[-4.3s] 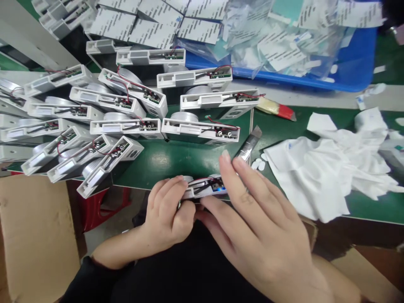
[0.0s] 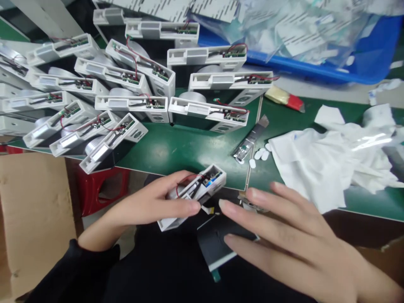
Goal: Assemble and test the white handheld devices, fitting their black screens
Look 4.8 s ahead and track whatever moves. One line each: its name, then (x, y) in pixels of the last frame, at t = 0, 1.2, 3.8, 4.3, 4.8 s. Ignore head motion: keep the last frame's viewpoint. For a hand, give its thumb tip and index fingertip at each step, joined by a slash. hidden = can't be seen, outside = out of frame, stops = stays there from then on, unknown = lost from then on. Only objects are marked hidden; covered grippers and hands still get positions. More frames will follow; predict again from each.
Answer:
white handheld device: (193, 195) (209, 197) (220, 143) stops
black screen with ribbon cable: (218, 242) (231, 168) (279, 174) (270, 174) (264, 177)
left hand: (204, 208)/(205, 192) (199, 210)/(195, 196) (269, 179)/(280, 143) (252, 177)/(262, 151) (244, 178)/(260, 151)
right hand: (249, 238)/(225, 243) (233, 170)/(243, 170) (295, 179)/(317, 185) (300, 183)/(306, 192) unknown

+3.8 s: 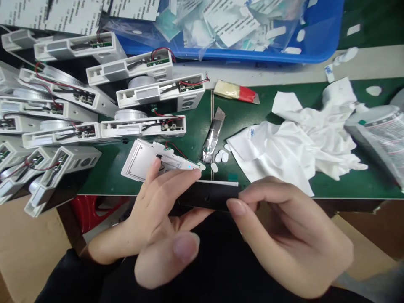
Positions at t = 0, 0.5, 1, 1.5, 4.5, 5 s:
black screen with ribbon cable: (208, 195) (201, 196) (201, 197) (203, 202) (197, 191) (191, 187)
left hand: (205, 198)/(200, 166) (194, 196)/(192, 172) (190, 195)/(191, 172) (191, 196)/(205, 197) (193, 198)/(196, 177) (194, 195)/(188, 178)
right hand: (228, 196)/(238, 206) (225, 205)/(225, 217) unknown

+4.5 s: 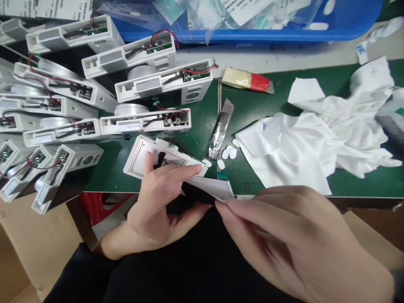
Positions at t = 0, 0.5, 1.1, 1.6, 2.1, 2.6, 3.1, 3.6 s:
black screen with ribbon cable: (203, 191) (196, 186) (186, 195) (195, 205) (188, 207) (183, 205) (192, 198) (189, 196)
left hand: (198, 198)/(202, 178) (200, 194)/(193, 177) (192, 195)/(175, 173) (193, 206)/(181, 174) (182, 202)/(177, 185) (178, 195)/(164, 183) (177, 190)/(176, 175) (215, 226)/(182, 166)
right hand: (227, 201)/(216, 214) (216, 179)/(215, 197) (210, 186)/(204, 194) (201, 194)/(198, 203) (206, 196)/(202, 222) (203, 198)/(195, 204) (211, 196)/(197, 190) (214, 190)/(201, 182)

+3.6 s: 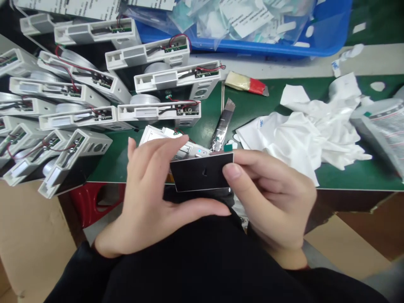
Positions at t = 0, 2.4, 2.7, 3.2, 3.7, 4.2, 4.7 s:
white handheld device: (175, 145) (175, 145) (170, 155) (173, 164) (168, 164) (176, 165) (181, 168)
black screen with ribbon cable: (203, 172) hidden (227, 135) (219, 133) (214, 148) (216, 150) (217, 152)
left hand: (225, 200)/(197, 145) (163, 191)/(159, 140) (154, 171)/(157, 136) (175, 193)/(159, 160) (159, 187)/(150, 151) (169, 196)/(168, 163) (177, 191)/(172, 168)

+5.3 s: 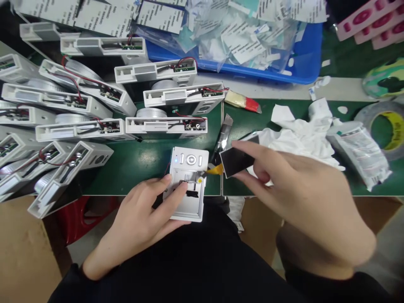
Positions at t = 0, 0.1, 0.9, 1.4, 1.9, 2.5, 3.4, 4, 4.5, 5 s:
white handheld device: (187, 185) (189, 188) (191, 192) (193, 191) (193, 192) (194, 192) (198, 189) (197, 187) stops
black screen with ribbon cable: (240, 156) (232, 145) (208, 143) (209, 147) (213, 150) (213, 150) (214, 147) (224, 151) stops
left hand: (184, 211)/(181, 186) (187, 216)/(182, 190) (194, 220)/(183, 193) (192, 218)/(185, 198) (192, 217)/(185, 199) (191, 215)/(185, 198) (193, 210)/(190, 197) (194, 206)/(189, 192) (196, 205)/(187, 194) (196, 204)/(193, 191)
right hand: (238, 166)/(229, 147) (238, 158)/(223, 139) (202, 185)/(202, 176) (207, 183)/(194, 183) (208, 195)/(198, 193) (209, 187)/(197, 193) (214, 196)/(202, 192) (214, 190)/(204, 195) (219, 188)/(205, 193) (215, 188)/(202, 188)

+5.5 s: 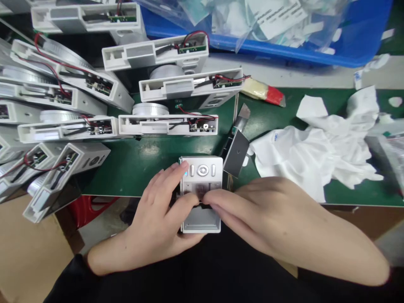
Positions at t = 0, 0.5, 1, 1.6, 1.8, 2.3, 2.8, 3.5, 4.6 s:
white handheld device: (201, 194) (196, 188) (196, 189) (196, 188) (195, 189) (195, 190) (194, 191) (191, 198) (183, 207)
black screen with ribbon cable: (236, 153) (236, 153) (236, 153) (236, 153) (236, 153) (236, 153) (236, 153) (231, 168) (158, 170)
left hand: (198, 212)/(194, 199) (194, 207)/(190, 196) (193, 209)/(187, 195) (193, 209)/(186, 195) (194, 207)/(187, 194) (198, 209)/(189, 197) (197, 208)/(189, 200) (195, 217)/(186, 207) (190, 232)/(178, 210)
right hand: (223, 196)/(211, 201) (221, 192)/(204, 192) (218, 193)/(202, 196) (220, 200)/(203, 196) (214, 197)/(200, 192) (225, 196)/(207, 186) (215, 203)/(202, 202) (229, 190)/(216, 163) (199, 199)/(177, 189)

